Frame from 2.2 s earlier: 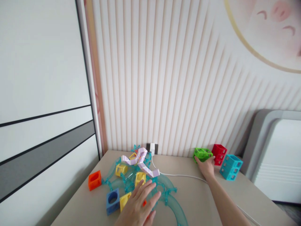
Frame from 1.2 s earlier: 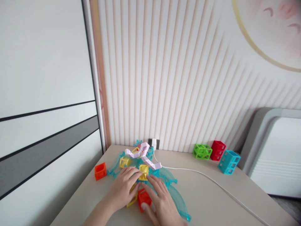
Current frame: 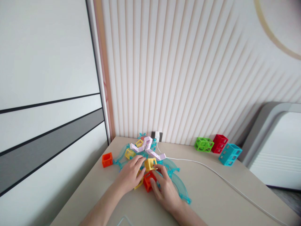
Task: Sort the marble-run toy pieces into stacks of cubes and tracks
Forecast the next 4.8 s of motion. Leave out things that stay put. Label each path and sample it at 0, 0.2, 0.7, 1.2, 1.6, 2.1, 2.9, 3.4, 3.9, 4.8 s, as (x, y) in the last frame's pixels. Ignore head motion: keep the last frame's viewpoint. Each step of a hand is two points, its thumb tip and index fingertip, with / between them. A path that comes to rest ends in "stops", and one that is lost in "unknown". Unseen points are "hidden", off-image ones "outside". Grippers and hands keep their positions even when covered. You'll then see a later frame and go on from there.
yellow cube: (150, 164) (154, 163) (160, 162) (159, 164) (157, 167) (158, 168) (158, 168) (159, 170) stops
yellow cube: (139, 181) (139, 181) (139, 180) (142, 180) (143, 180) (143, 177) (145, 174) stops
orange cube: (150, 181) (150, 181) (150, 181) (153, 182) (153, 181) (153, 181) (152, 180) (152, 181) (151, 171) (152, 174)
left hand: (143, 168)/(147, 159) (143, 171)/(145, 164) (141, 184)/(144, 175) (144, 181)/(144, 178) (143, 183)/(145, 176) (144, 183)/(145, 172) (146, 176)/(145, 169) (148, 178)/(144, 170) (146, 176)/(145, 167) (146, 176)/(147, 169)
right hand: (153, 179)/(148, 176) (157, 175)/(153, 169) (164, 173)/(160, 168) (164, 174)/(159, 169) (161, 177)/(158, 171) (160, 178)/(157, 171) (160, 178)/(156, 173) (163, 178)/(157, 175) (162, 181)/(157, 185) (164, 179)/(155, 175)

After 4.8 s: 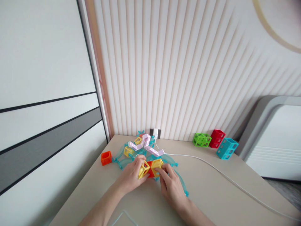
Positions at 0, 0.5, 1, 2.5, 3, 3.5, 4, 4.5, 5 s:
yellow cube: (157, 167) (156, 167) (157, 167) (162, 165) (168, 159) (167, 162) (165, 164) (165, 168) (163, 171)
yellow cube: (143, 169) (142, 176) (141, 182) (137, 179) (140, 182) (139, 182) (140, 179) (138, 167) (142, 167)
orange cube: (150, 169) (150, 173) (150, 173) (149, 167) (149, 172) (147, 172) (149, 172) (144, 175) (144, 175)
left hand: (144, 172)/(145, 166) (144, 178)/(145, 171) (142, 187)/(144, 180) (141, 179)/(140, 176) (144, 182)/(143, 178) (144, 182)/(141, 179) (142, 177)/(140, 175) (142, 167)/(140, 162) (144, 176)/(141, 160)
right hand: (162, 174)/(153, 171) (163, 173)/(155, 170) (163, 173)/(155, 169) (168, 164)/(163, 166) (176, 163)/(173, 163) (174, 165)/(171, 165) (173, 169)/(171, 163) (171, 169)/(167, 161) (170, 172)/(164, 164)

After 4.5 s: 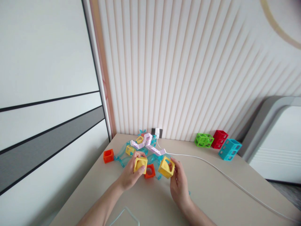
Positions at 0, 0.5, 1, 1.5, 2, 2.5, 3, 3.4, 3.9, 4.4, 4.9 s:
yellow cube: (166, 167) (165, 170) (162, 176) (163, 174) (161, 171) (164, 179) (168, 178) (166, 180) stops
yellow cube: (140, 166) (144, 165) (147, 173) (151, 169) (149, 168) (152, 173) (157, 171) (155, 173) stops
pale pink seesaw track: (147, 143) (147, 143) (147, 143) (147, 143) (147, 143) (147, 143) (147, 143) (147, 143) (148, 144) (149, 144) (158, 150)
left hand: (144, 165)/(142, 161) (146, 174)/(143, 158) (142, 179)/(151, 159) (147, 169)/(152, 156) (155, 181)/(152, 159) (157, 188)/(156, 163) (127, 148)/(131, 147) (124, 153)/(131, 148) (128, 151)/(132, 150) (129, 149)/(134, 149) (127, 149)/(134, 145)
right hand: (173, 168)/(169, 160) (171, 171)/(166, 163) (170, 173)/(164, 168) (172, 173)/(165, 165) (161, 176)/(160, 164) (157, 182)/(157, 167) (163, 181)/(164, 166) (161, 182)/(161, 166) (160, 183)/(159, 167) stops

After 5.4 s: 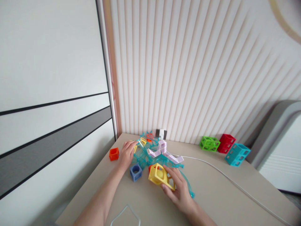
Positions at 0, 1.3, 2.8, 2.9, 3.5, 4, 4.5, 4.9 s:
yellow cube: (168, 181) (167, 182) (166, 182) (166, 182) (163, 191) (166, 188) (177, 177) (178, 177)
yellow cube: (157, 174) (156, 176) (155, 177) (155, 177) (151, 189) (155, 183) (169, 164) (171, 164)
yellow cube: (135, 148) (133, 144) (136, 149) (138, 151) (145, 158) (136, 149) (148, 157) (157, 178)
left hand: (132, 147)/(139, 143) (129, 146)/(133, 144) (138, 151)/(136, 144) (140, 154)/(138, 145) (145, 161)/(148, 152) (137, 149)/(134, 141) (142, 157)/(148, 149) (153, 174)/(161, 160)
right hand: (163, 183)/(163, 167) (161, 185)/(160, 168) (160, 186)/(159, 170) (160, 186)/(159, 170) (158, 200)/(154, 178) (160, 193)/(157, 174) (176, 171)/(173, 160) (178, 168)/(177, 159)

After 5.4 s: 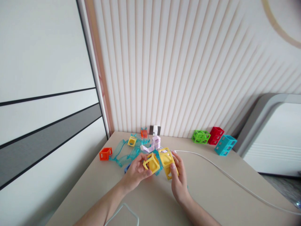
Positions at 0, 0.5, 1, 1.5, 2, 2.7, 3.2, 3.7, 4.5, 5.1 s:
yellow cube: (171, 171) (169, 175) (166, 174) (158, 151) (161, 151) (162, 152) (159, 157) (160, 165) (171, 166) (163, 168)
yellow cube: (166, 157) (159, 164) (156, 166) (147, 152) (151, 152) (151, 153) (148, 155) (149, 159) (158, 159) (150, 166)
yellow cube: (152, 164) (150, 170) (148, 175) (148, 166) (152, 166) (152, 167) (146, 168) (145, 174) (152, 172) (151, 180)
left hand: (151, 171)/(147, 162) (151, 169)/(153, 156) (153, 170)/(155, 161) (143, 156)/(148, 153) (147, 160)/(148, 155) (146, 162)/(148, 154) (144, 158)/(152, 152) (146, 162)/(151, 155) (136, 146)/(140, 139) (129, 143)/(129, 144)
right hand: (173, 164)/(171, 154) (166, 169)/(163, 163) (160, 173)/(160, 162) (158, 173)/(165, 154) (158, 172)/(166, 153) (160, 174)/(167, 155) (163, 172)/(164, 164) (162, 175)/(163, 175) (172, 174)/(170, 168) (167, 178)/(169, 176)

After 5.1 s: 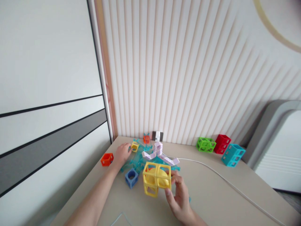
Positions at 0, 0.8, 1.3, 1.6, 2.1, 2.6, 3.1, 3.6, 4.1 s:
yellow cube: (164, 176) (160, 177) (160, 177) (160, 177) (160, 178) (159, 179) (159, 178) (162, 173) (168, 165)
yellow cube: (151, 173) (149, 176) (149, 178) (150, 178) (149, 179) (149, 181) (149, 181) (152, 176) (157, 165)
yellow cube: (151, 188) (150, 191) (154, 193) (156, 193) (156, 194) (157, 196) (157, 196) (158, 190) (159, 179)
yellow cube: (135, 147) (135, 149) (134, 148) (134, 146) (135, 146) (135, 150) (133, 156) (128, 151) (133, 159)
left hand: (132, 148)/(132, 149) (134, 150)/(134, 142) (137, 151)/(135, 141) (135, 149)/(135, 139) (132, 151)/(138, 141) (132, 152)/(137, 144) (131, 147)/(135, 146) (127, 144)/(129, 145) (130, 148)/(136, 151)
right hand: (168, 187)/(169, 185) (166, 187)/(167, 186) (165, 186)/(167, 186) (166, 186)/(167, 185) (164, 187)/(166, 186) (164, 188)/(165, 186) (165, 187)/(166, 185) (168, 181)/(168, 173) (172, 173)/(174, 166)

